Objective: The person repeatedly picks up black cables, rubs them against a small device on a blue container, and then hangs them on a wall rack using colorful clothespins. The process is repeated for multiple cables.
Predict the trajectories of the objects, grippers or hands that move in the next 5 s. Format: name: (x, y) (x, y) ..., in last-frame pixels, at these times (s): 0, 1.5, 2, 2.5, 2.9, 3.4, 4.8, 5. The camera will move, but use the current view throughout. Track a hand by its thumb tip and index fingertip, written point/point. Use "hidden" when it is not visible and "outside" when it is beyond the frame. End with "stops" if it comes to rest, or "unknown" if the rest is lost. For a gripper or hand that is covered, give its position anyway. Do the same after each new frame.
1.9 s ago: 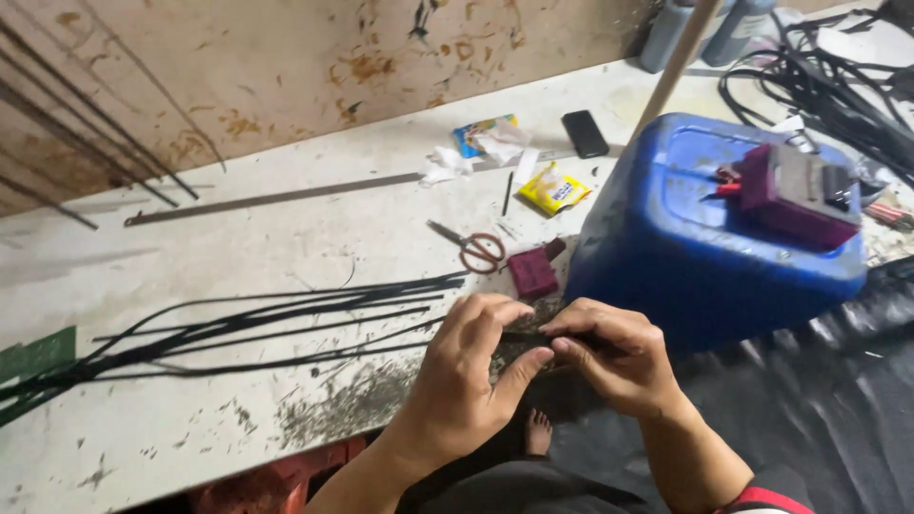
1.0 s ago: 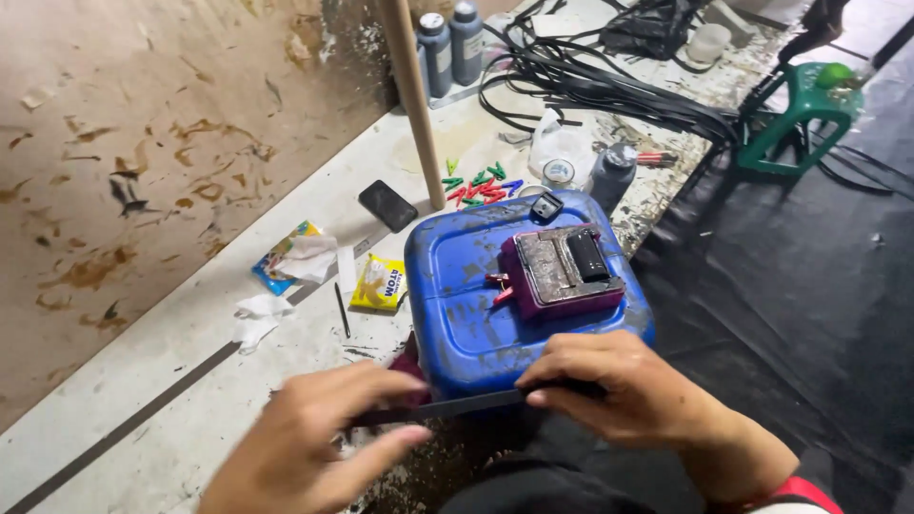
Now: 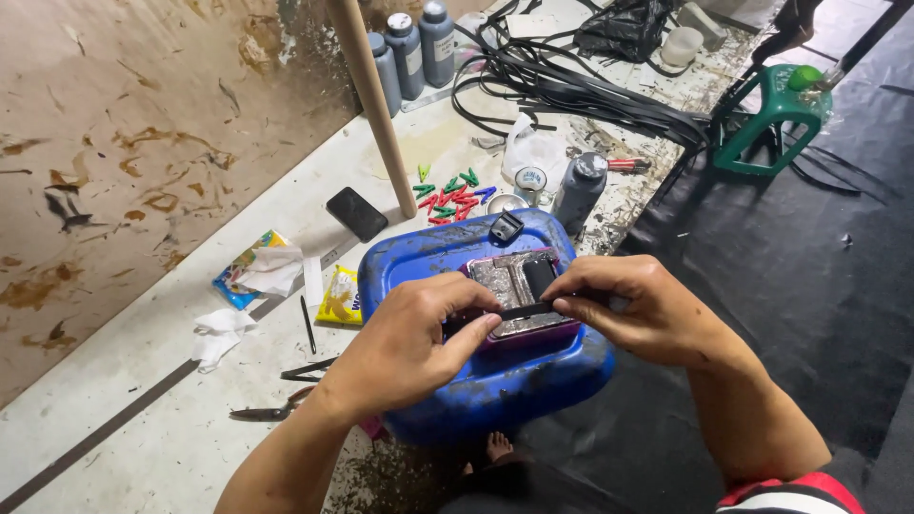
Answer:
thin black strap: (523, 311) (503, 289) (395, 311) (402, 305) (542, 281) (541, 282) (542, 284) (554, 284)
left hand: (497, 322)/(498, 317) (479, 299)/(481, 301) (518, 292)/(521, 300) (520, 290)/(521, 304) stops
right hand: (555, 308)/(545, 306) (540, 277)/(533, 283) (582, 271)/(567, 278) (601, 268)/(586, 275) (578, 273)/(565, 285) (573, 276)/(562, 288) (573, 282)/(554, 289) (602, 281)/(588, 286)

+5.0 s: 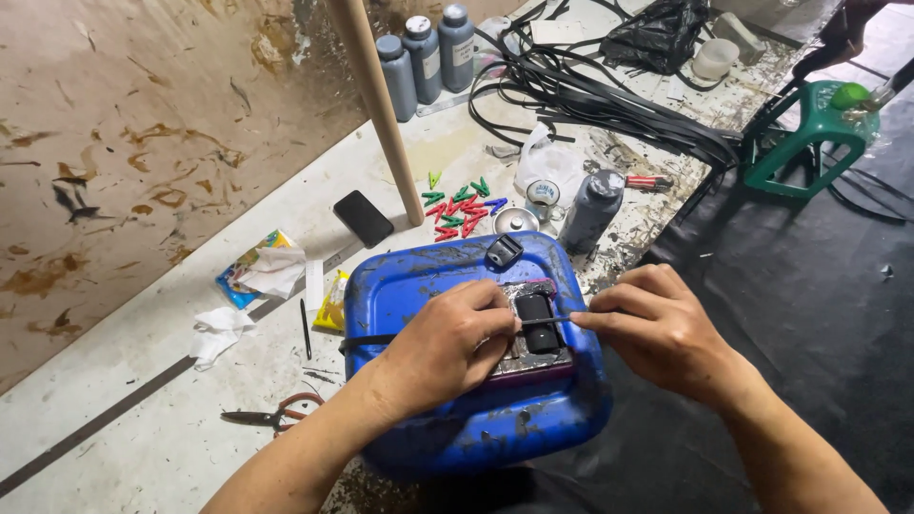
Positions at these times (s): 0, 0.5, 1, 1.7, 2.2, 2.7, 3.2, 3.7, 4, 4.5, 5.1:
right hand: (592, 323)/(578, 326) (596, 323)/(584, 324) (593, 323)/(577, 324) (569, 324)/(548, 319) (564, 335)/(539, 319) (565, 330)/(538, 317) (561, 321)/(544, 326) (561, 320)/(547, 326) (579, 314)/(562, 319) (574, 313)/(566, 319) (543, 322)/(540, 328)

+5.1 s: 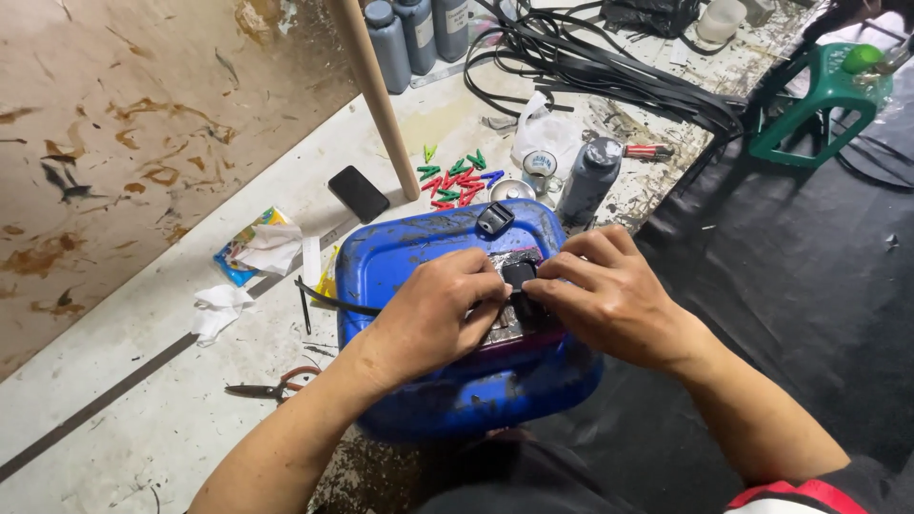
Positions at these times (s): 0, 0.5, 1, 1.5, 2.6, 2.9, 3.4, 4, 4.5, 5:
thin black strap: (517, 291) (516, 289) (518, 291) (521, 291) (535, 287) (521, 288) (528, 285) (558, 276) (577, 273) (598, 267)
left hand: (497, 299)/(501, 308) (496, 297)/(500, 308) (497, 299)/(501, 306) (497, 301)/(501, 306) (491, 299)/(497, 304) (495, 299)/(499, 302) (486, 302)/(493, 305) (500, 290)/(506, 299) (518, 283)/(509, 293) (539, 270)/(528, 280)
right hand: (537, 286)/(534, 293) (533, 283)/(534, 294) (531, 285)/(538, 293) (532, 287)/(541, 292) (562, 276)/(568, 283) (533, 278)/(542, 288) (550, 270)/(558, 281) (585, 265)/(590, 273) (603, 262)/(608, 270) (617, 258)/(632, 266)

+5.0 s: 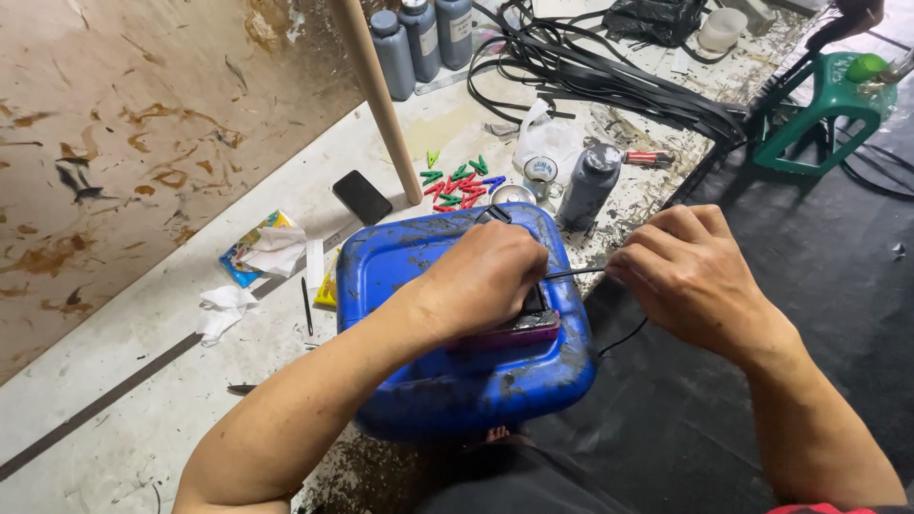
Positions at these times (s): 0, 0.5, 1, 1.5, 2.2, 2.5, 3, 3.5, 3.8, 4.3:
thin black strap: (588, 270) (605, 270) (629, 271) (634, 302) outside outside outside outside outside outside
left hand: (531, 273)/(521, 282) (539, 269)/(536, 279) (560, 264)/(564, 276) (546, 281)/(557, 281) outside outside outside outside outside unknown
right hand: (607, 261)/(622, 268) (618, 266)/(636, 270) (651, 266)/(659, 274) (650, 302)/(665, 307) outside outside outside outside outside outside

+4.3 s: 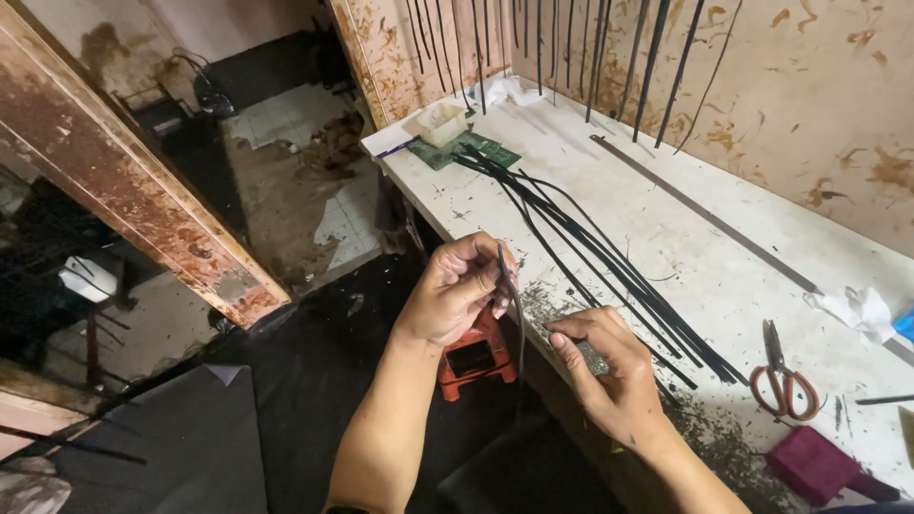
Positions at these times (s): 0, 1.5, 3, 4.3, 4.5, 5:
thin black strap: (521, 340) (606, 458) outside hidden hidden hidden
left hand: (502, 268)/(505, 272) (603, 377)/(606, 379) outside unknown
right hand: (552, 342)/(545, 332) (638, 452)/(625, 428) outside outside outside outside

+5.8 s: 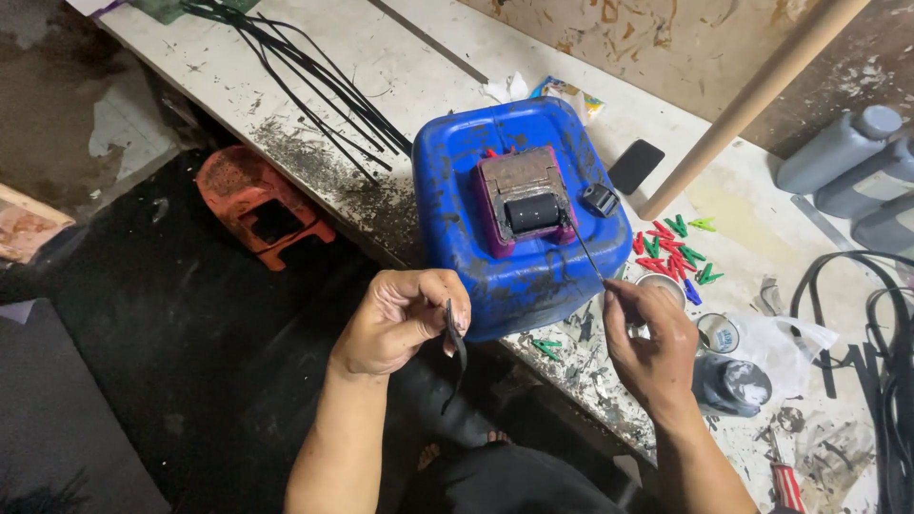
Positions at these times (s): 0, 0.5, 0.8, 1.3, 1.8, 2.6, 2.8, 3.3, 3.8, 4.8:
thin black strap: (461, 363) (465, 367) (462, 367) (448, 373) (441, 381) (438, 388) (434, 390) (428, 389) (453, 400) (321, 368)
thin metal applicator stick: (587, 254) (526, 315) (462, 369) (430, 384) (422, 385) (418, 381) (423, 372) (433, 414) (647, 329) (481, 390)
left hand: (454, 314)/(455, 327) (457, 310)/(455, 315) (454, 312)/(452, 313) (441, 315)/(441, 320) (433, 322)/(434, 327) (431, 328)/(432, 330) (426, 330)/(432, 334) (421, 331)/(425, 336) (449, 363)/(455, 373) (302, 345)/(303, 356)
right hand: (610, 295)/(604, 284) (603, 330)/(596, 313) (577, 327)/(566, 315) (566, 324)/(550, 317) (565, 317)/(547, 309) (553, 304)/(540, 302) (557, 300)/(544, 300) (578, 334)/(559, 331) (643, 349)/(648, 349) (469, 410)/(488, 392)

